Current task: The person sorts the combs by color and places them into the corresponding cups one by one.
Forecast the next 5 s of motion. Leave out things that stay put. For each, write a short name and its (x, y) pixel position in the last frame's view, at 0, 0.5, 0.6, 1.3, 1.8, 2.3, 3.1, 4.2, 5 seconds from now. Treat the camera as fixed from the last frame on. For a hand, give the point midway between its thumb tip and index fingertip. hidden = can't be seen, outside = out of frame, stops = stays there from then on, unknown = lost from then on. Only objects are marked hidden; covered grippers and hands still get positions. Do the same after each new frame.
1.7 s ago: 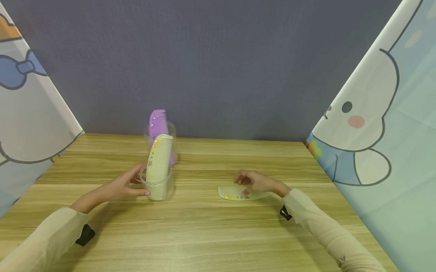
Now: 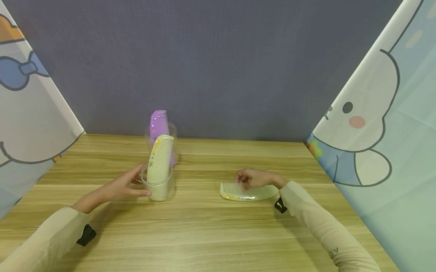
pale yellow comb: (248, 193) (247, 186) (245, 183) (228, 162) (215, 148) (201, 139) (176, 136) (162, 159) (160, 165)
right hand: (239, 191) (237, 183) (235, 179) (226, 152) (216, 139) (204, 130) (179, 126) (165, 150) (166, 152)

